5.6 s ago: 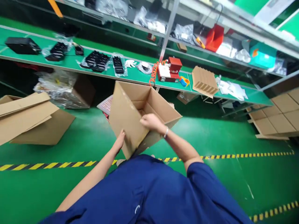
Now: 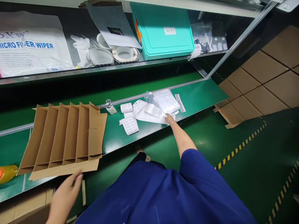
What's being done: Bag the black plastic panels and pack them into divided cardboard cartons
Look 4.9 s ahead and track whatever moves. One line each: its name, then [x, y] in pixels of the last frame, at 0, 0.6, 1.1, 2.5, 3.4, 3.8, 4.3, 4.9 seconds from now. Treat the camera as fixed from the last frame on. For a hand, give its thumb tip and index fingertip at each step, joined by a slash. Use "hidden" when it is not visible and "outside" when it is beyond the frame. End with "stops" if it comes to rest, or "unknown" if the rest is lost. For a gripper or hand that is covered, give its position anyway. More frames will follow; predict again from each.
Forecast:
long white label backing strip: [151, 113] [152, 113] [158, 112] [161, 105] [146, 109] stops
roll of printed weight labels: [129, 121] [129, 121] [129, 121] [129, 121] [131, 119] [128, 115] [128, 118] [127, 109]
white QR code label: hidden hidden hidden [179, 83] hidden hidden [135, 81] [141, 110]
white weight label: hidden hidden hidden hidden hidden hidden [137, 95] [123, 105]
left hand: [81, 176]/[88, 166] [141, 127]/[142, 126] [160, 119]/[157, 118] [160, 107]/[156, 104] [123, 113]/[124, 115] [120, 112]/[121, 116] [125, 114]/[122, 110] [121, 108]/[123, 110]
right hand: [163, 116]/[164, 114] [161, 111]/[162, 111] [158, 111]/[159, 111] [184, 83]/[182, 84] [130, 114]/[126, 103] [126, 113]/[122, 103] [138, 91]/[141, 84] [137, 105]/[127, 105]

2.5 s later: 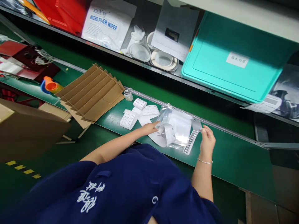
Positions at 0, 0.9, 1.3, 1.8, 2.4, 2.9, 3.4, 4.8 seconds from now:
long white label backing strip: [158, 129] [142, 120] [142, 120] [142, 120] [142, 120] [142, 120] [142, 120] hidden
roll of printed weight labels: [130, 116] [134, 116] [134, 111] [135, 113] [140, 106] [140, 106] [140, 106] hidden
white QR code label: [197, 125] hidden hidden [148, 90] [122, 121] [3, 151] outside outside
white weight label: hidden hidden hidden [139, 103] [115, 103] [37, 158] outside outside
left hand: [158, 129]/[159, 123] [124, 108]/[126, 109] [121, 106]/[120, 109] [125, 110]/[128, 105] [110, 105]/[116, 107] outside outside outside
right hand: [202, 130]/[200, 129] [127, 113]/[133, 102] [124, 109]/[130, 99] [140, 101]/[152, 97] [119, 114]/[119, 106] [27, 157]/[26, 147] outside outside

